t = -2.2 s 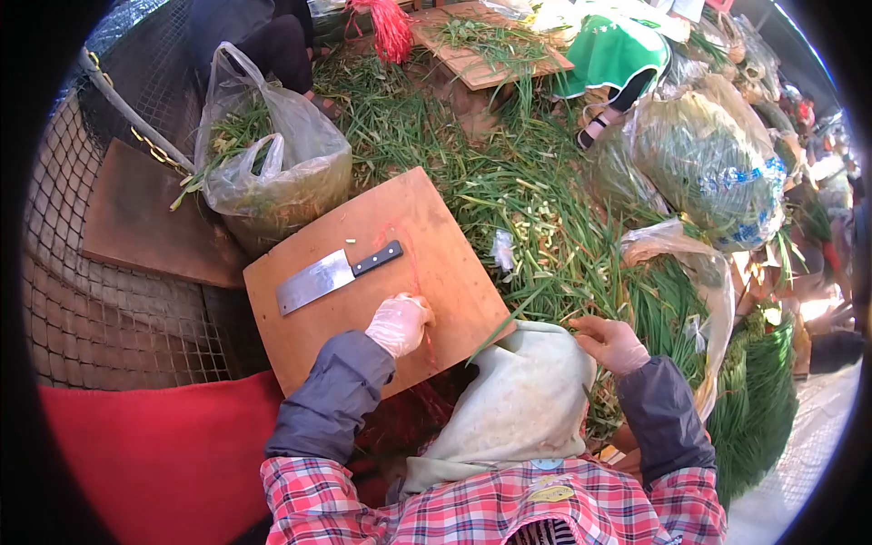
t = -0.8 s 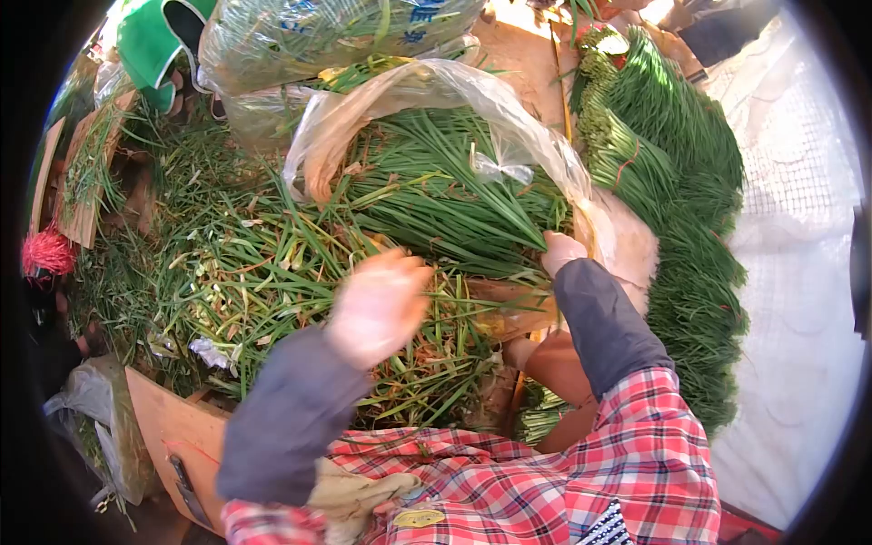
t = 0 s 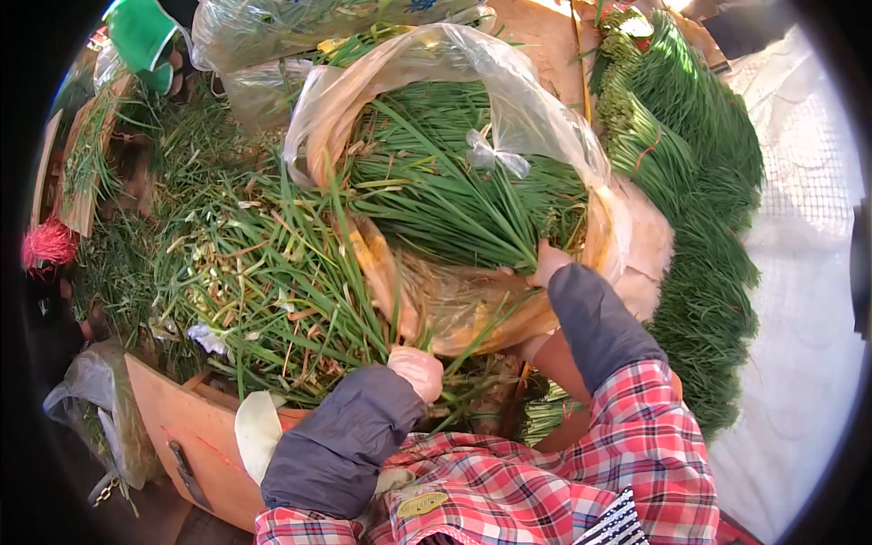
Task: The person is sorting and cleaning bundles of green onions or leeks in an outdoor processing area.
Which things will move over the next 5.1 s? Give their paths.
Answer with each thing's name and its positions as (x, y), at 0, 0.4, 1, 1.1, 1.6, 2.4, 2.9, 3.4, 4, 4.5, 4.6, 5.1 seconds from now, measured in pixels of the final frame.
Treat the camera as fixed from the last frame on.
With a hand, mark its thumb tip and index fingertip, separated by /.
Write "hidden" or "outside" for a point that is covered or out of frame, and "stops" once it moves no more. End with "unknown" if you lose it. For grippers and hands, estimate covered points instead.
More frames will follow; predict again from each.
bunch of green onions: (470, 218) (473, 223) (473, 222) (474, 223) (418, 304) (158, 465) (295, 469) outside outside outside outside outside
open clear plastic bag of green onions: (456, 191) (458, 193) (456, 188) (454, 191) (472, 179) stops
left hand: (438, 390)/(422, 382) (459, 362)/(441, 349) (447, 374)/(457, 342) (448, 376)/(456, 343) (409, 405)/(429, 332) (209, 475)/(182, 430) (322, 487)/(287, 426) outside outside outside outside outside
right hand: (527, 285)/(545, 244) (525, 296)/(542, 266) (523, 308)/(519, 296) (530, 304)/(515, 287) (485, 426)/(467, 357) (485, 458)/(447, 392) outside/(215, 492) outside outside (318, 505)/(317, 470) (359, 379)/(367, 346) (265, 510)/(250, 469)

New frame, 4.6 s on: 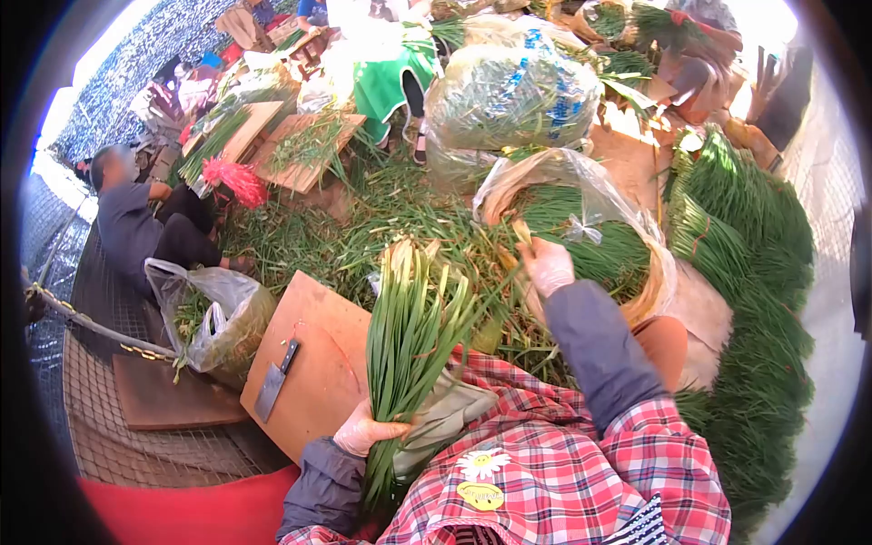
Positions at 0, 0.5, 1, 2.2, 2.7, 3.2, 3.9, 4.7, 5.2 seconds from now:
bunch of green onions: (406, 357) (401, 364) (401, 368) (416, 375) (416, 387) (405, 397) stops
left hand: (408, 428)/(414, 402) (392, 436)/(400, 419) (393, 427)/(389, 391) (387, 426)/(371, 371) (386, 431)/(368, 392) (370, 423)/(368, 382) (365, 427)/(361, 388) (369, 433)/(365, 389) (368, 432)/(369, 392)
right hand: (515, 251)/(519, 249) (439, 288)/(437, 279) (474, 286)/(477, 265) (460, 356)/(437, 337) (522, 275)/(521, 264) (469, 343)/(475, 338) (475, 355)/(463, 338) (471, 364)/(479, 345) (499, 300)/(504, 294)

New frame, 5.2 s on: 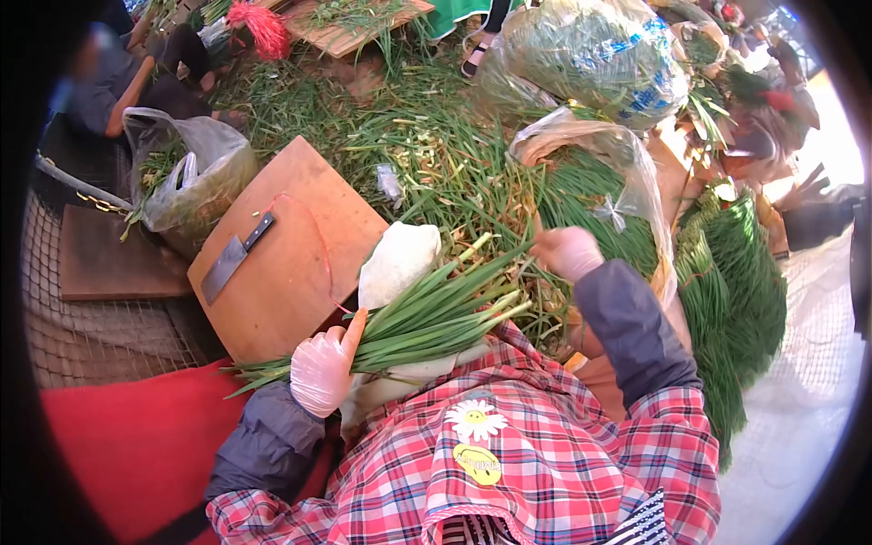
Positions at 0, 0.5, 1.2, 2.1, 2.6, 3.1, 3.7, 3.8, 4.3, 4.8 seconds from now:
bunch of green onions: (409, 327) (412, 336) (425, 316) (425, 291) (417, 297) (414, 294) (424, 312) (418, 311) (419, 324) (399, 313)
left hand: (343, 356)/(361, 309) (341, 362)/(363, 320) (372, 374)/(371, 315) (407, 371)/(418, 355) (401, 376)/(412, 359) (397, 369)/(407, 369) (393, 379)/(402, 383) (388, 383)/(401, 375) (391, 390)/(405, 371) (383, 387)/(394, 372)
right hand: (534, 249)/(536, 244) (537, 145)/(544, 140) (551, 176)/(550, 179) (480, 232)/(475, 232) (464, 237)/(465, 248) (457, 245)/(459, 218) (487, 237)/(496, 209) (478, 266)/(481, 229) (468, 290)/(455, 260) (505, 229)/(505, 215)

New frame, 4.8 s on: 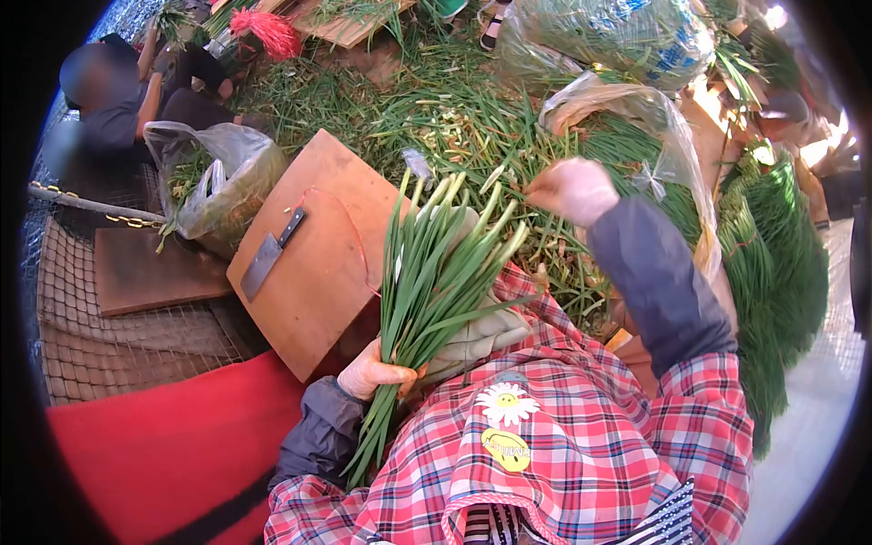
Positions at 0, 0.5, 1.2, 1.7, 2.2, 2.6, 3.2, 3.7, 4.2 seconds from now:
bunch of green onions: (426, 300) (438, 292) (364, 260) (486, 236) (491, 254) (487, 256) (439, 288) (414, 267) (546, 192)
left hand: (411, 376)/(425, 359) (421, 377)/(438, 344) (374, 366)/(384, 335) (458, 337)/(440, 264) (507, 362)/(465, 248) (484, 341)/(490, 271) (406, 369)/(415, 315) (392, 363)/(408, 330) (491, 300)/(509, 266)
right hand: (535, 205)/(534, 190) (522, 189)/(521, 190) (557, 264)/(559, 236) (596, 177)/(536, 135) (528, 190)/(527, 159) (543, 185)/(536, 149) (593, 144)/(587, 120) (537, 193)/(490, 172) (657, 45)/(626, 17)

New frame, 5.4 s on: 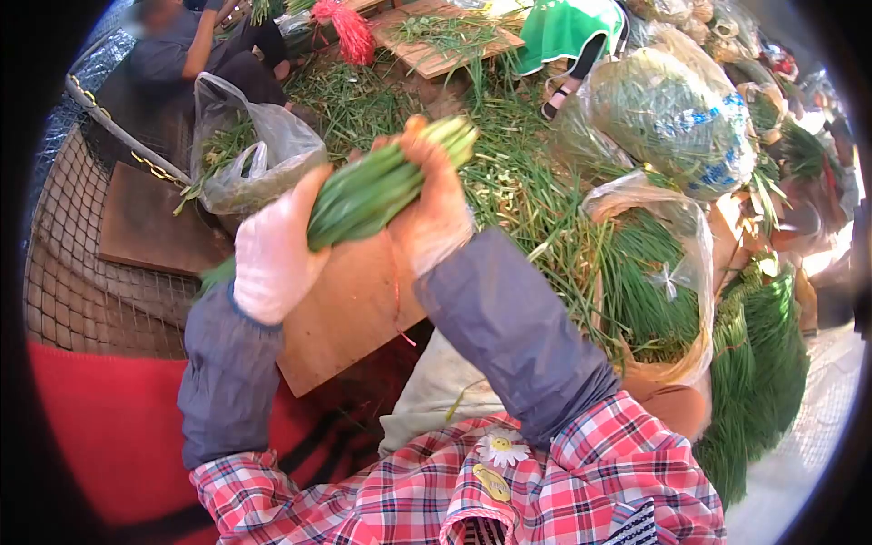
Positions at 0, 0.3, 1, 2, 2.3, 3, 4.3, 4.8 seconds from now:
bunch of green onions: (365, 195) (364, 247) (346, 255) stops
bunch of green onions with brown skins: hidden hidden hidden (658, 247) (665, 269) (651, 253) (754, 324) (726, 372)
open clear plastic bag of green onions: (651, 283) (651, 283) (651, 283) (651, 283) (663, 257) (760, 371) stops
left hand: (322, 233)/(323, 168) (347, 253)/(352, 211) (500, 224)/(514, 196) (628, 226)/(619, 192) (645, 248)/(625, 231) (631, 224)/(634, 236) (692, 243)/(690, 208) (686, 313)/(695, 296)
right hand: (406, 141)/(411, 122) (412, 198)/(406, 205) (634, 279)/(636, 267) (672, 282)/(683, 257) (672, 306)/(687, 280) (641, 242)/(662, 223) (807, 311)/(812, 281) (798, 365)/(807, 324)

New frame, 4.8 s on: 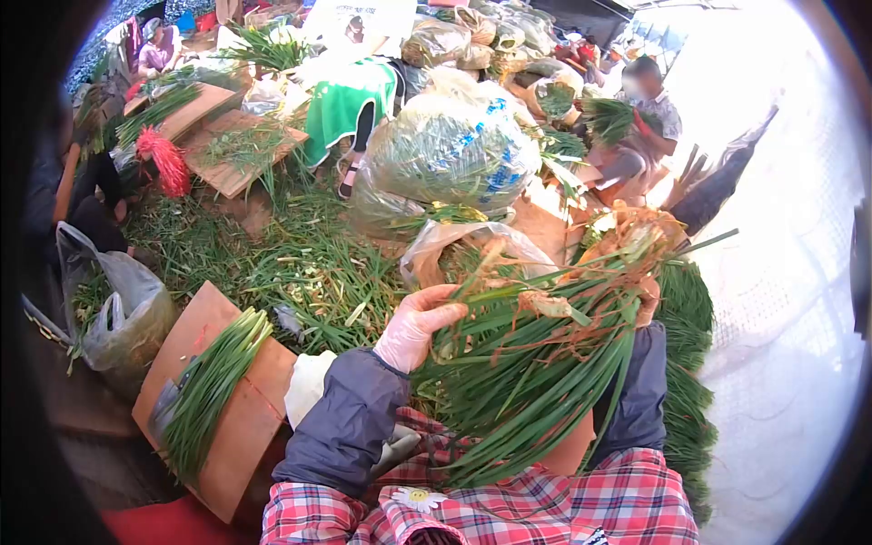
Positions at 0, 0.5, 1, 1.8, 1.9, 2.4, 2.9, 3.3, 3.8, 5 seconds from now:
bunch of green onions with brown skins: (559, 334) (524, 379) (459, 356) (416, 355) (421, 356) (408, 353) (374, 340) (380, 341) (383, 364) (356, 354)
left hand: (461, 312)/(470, 294) (375, 262)/(387, 249) (425, 351)/(457, 297) (402, 340)/(392, 314) (413, 333)/(400, 301) (365, 325)/(390, 303) (308, 299)/(334, 279) (343, 311)/(367, 295) (345, 343)/(384, 315) (330, 323)/(349, 314)
right hand: (633, 283)/(624, 246) (589, 284)/(565, 245) (482, 259)/(459, 221) (451, 283)/(421, 278) (424, 307)/(414, 287) (424, 281)/(398, 282) (439, 313)/(429, 277) (406, 365)/(413, 341) (441, 257)/(446, 232) (415, 326)/(391, 331)

